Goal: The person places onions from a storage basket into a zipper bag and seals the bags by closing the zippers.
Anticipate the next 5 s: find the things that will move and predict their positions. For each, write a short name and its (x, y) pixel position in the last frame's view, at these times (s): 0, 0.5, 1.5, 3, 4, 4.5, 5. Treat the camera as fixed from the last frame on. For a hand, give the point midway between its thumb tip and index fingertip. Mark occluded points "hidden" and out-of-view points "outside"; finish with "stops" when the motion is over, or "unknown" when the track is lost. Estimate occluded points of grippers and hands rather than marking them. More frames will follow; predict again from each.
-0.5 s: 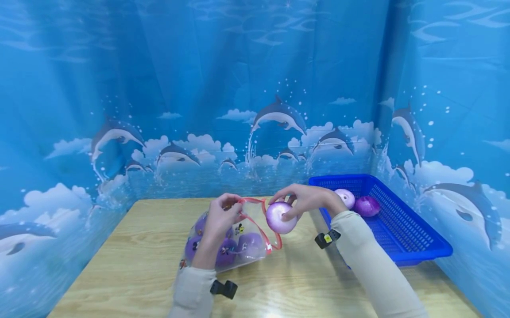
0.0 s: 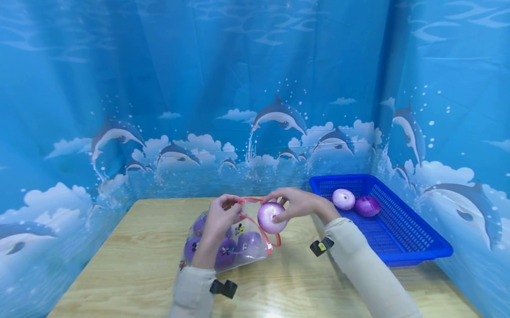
pale purple onion: (272, 217) (267, 220) (256, 231) (249, 237) stops
right hand: (267, 213) (261, 216) (258, 225) (258, 233) (307, 191) (339, 192) (356, 197)

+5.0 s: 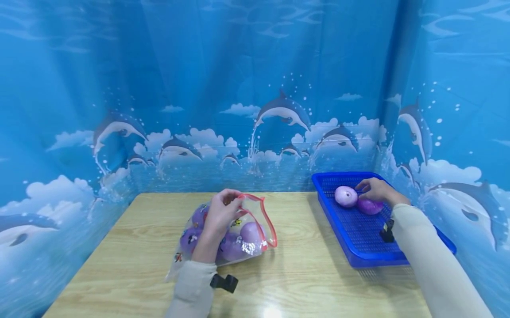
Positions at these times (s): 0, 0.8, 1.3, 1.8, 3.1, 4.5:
dark purple onion: (370, 205) (369, 211) (370, 214) (367, 216) (347, 195) (307, 196)
right hand: (359, 195) (369, 203) (367, 207) (361, 211) (340, 191) (301, 193)

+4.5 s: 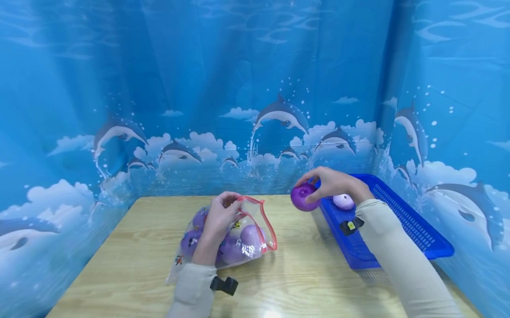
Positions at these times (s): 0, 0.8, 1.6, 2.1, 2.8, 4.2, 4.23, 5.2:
dark purple onion: (305, 197) (285, 203) (271, 210) (265, 213) (259, 213) (256, 217) (256, 217) (247, 223)
right hand: (300, 195) (279, 203) (265, 209) (259, 212) (252, 213) (255, 214) (255, 214) (252, 217)

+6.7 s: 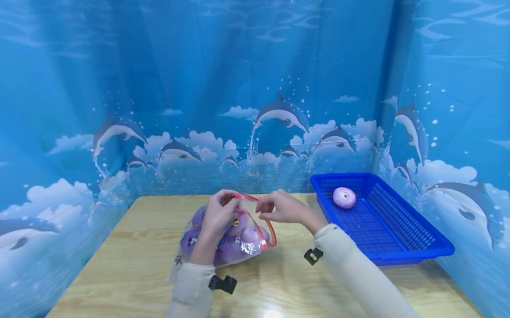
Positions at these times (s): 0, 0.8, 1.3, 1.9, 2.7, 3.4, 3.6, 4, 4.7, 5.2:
pale purple onion: (344, 197) (344, 197) (343, 197) (343, 197) (342, 203) (341, 203) (341, 199) (339, 193) (330, 188) (320, 187)
right hand: (258, 216) (322, 184) (341, 192) (343, 197) (340, 202) (339, 201) (340, 196) (338, 192) (329, 185) (319, 185)

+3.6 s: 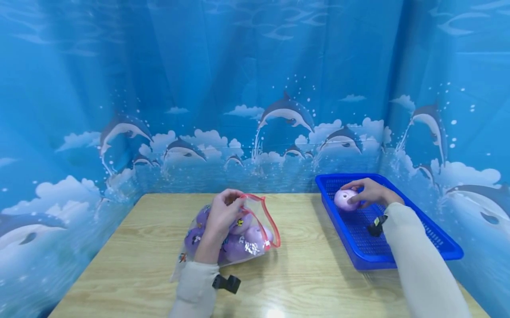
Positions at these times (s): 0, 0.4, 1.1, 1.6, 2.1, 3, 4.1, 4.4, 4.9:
pale purple onion: (347, 200) (345, 194) (335, 189) (325, 188) (313, 190) (296, 194) (274, 208) (270, 213) (261, 218)
right hand: (345, 196) (343, 192) (334, 186) (324, 185) (311, 188) (295, 194) (273, 209) (267, 214) (262, 214)

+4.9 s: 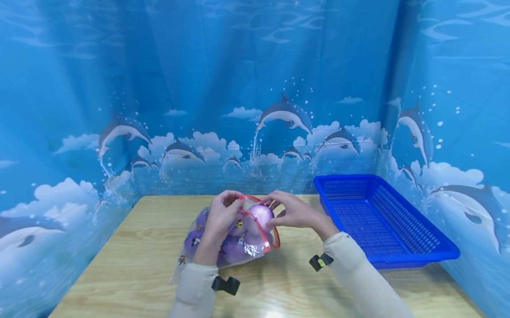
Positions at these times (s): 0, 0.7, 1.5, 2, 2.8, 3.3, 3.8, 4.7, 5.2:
clear zipper bag with red seal: (233, 234) (233, 234) (242, 235) (253, 230) (268, 211) (266, 207) (267, 214) stops
pale purple onion: (261, 219) (247, 230) (245, 235) (241, 241) (263, 229) (260, 218) (262, 224) stops
left hand: (243, 198) (243, 197) (246, 197) (243, 188) (233, 189) (222, 183) (223, 184) (230, 180) (225, 181)
right hand: (261, 215) (258, 224) (271, 201) (273, 193) (297, 168) (312, 171) (312, 171) (229, 180) (246, 182)

